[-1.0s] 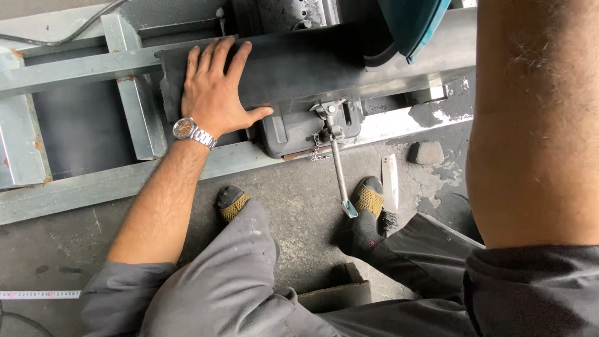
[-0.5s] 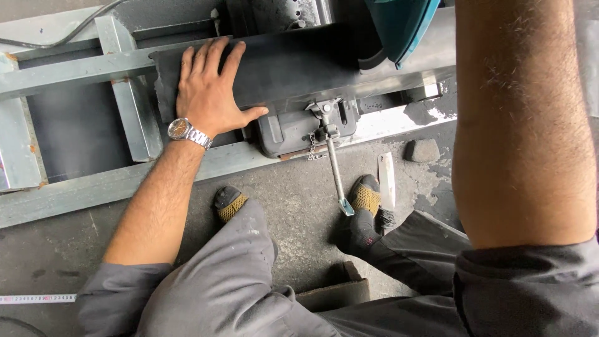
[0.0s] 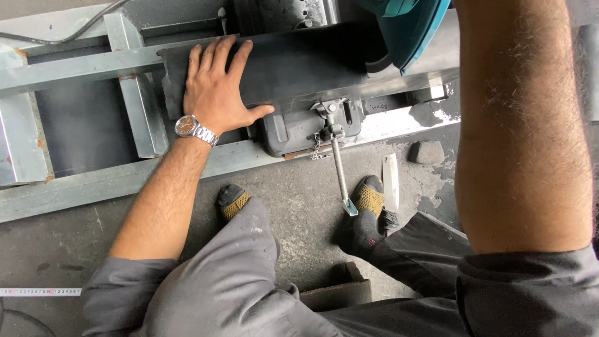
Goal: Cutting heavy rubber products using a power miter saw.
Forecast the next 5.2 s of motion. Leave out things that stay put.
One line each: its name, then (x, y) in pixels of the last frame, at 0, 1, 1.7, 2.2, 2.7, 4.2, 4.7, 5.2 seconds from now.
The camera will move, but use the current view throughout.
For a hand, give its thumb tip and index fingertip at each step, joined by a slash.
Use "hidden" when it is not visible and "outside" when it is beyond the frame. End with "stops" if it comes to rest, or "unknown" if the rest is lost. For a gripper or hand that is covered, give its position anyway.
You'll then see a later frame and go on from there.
teal miter saw head: (408, 28) (395, 40) (381, 50) (371, 53) (361, 57) hidden hidden outside
left hand: (268, 111)/(247, 43) (266, 107)/(245, 40) (265, 107)/(244, 38) (266, 106)/(244, 38) (266, 106)/(243, 37) (263, 106)/(240, 38) (262, 110)/(239, 40) (259, 106)/(236, 32)
right hand: outside (374, 46)/(372, 53) (365, 51)/(362, 60) unknown

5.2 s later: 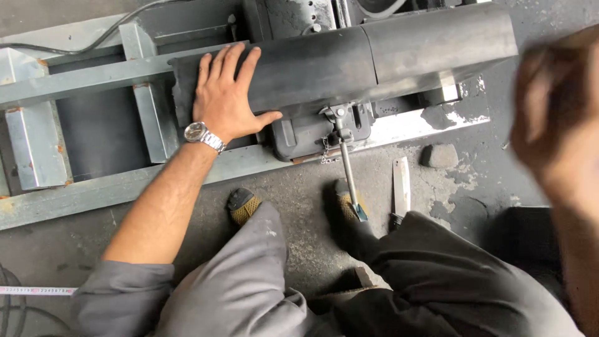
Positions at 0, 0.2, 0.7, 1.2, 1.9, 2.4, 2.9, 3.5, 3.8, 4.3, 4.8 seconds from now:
long knife with wrapped handle: (402, 197) (402, 197) (405, 195) (402, 166) (379, 154) (369, 131) (366, 119) (404, 196) (397, 202) hidden hidden
smooth-ended black rubber block: (440, 47) (440, 47) (440, 47) (440, 47) (440, 47) (440, 47) (440, 47) (440, 47) (440, 47) (455, 63) (488, 154)
left hand: (277, 118)/(256, 49) (276, 116)/(257, 50) (275, 114)/(256, 54) (273, 118)/(252, 57) (272, 118)/(254, 57) (272, 118)/(255, 58) (271, 115)/(254, 58) (275, 122)/(257, 57) (270, 123)/(254, 58) (275, 117)/(260, 51) (266, 80)/(257, 31)
right hand: (506, 103)/(502, 108) (426, 211)/(433, 204) (396, 223)/(409, 218) (395, 197)/(392, 178) (378, 176)/(379, 167) (366, 140)/(367, 151) (358, 126)/(362, 138) (398, 212)/(407, 206) (423, 126)/(414, 128) (432, 92)/(408, 97) (455, 192)/(428, 176)

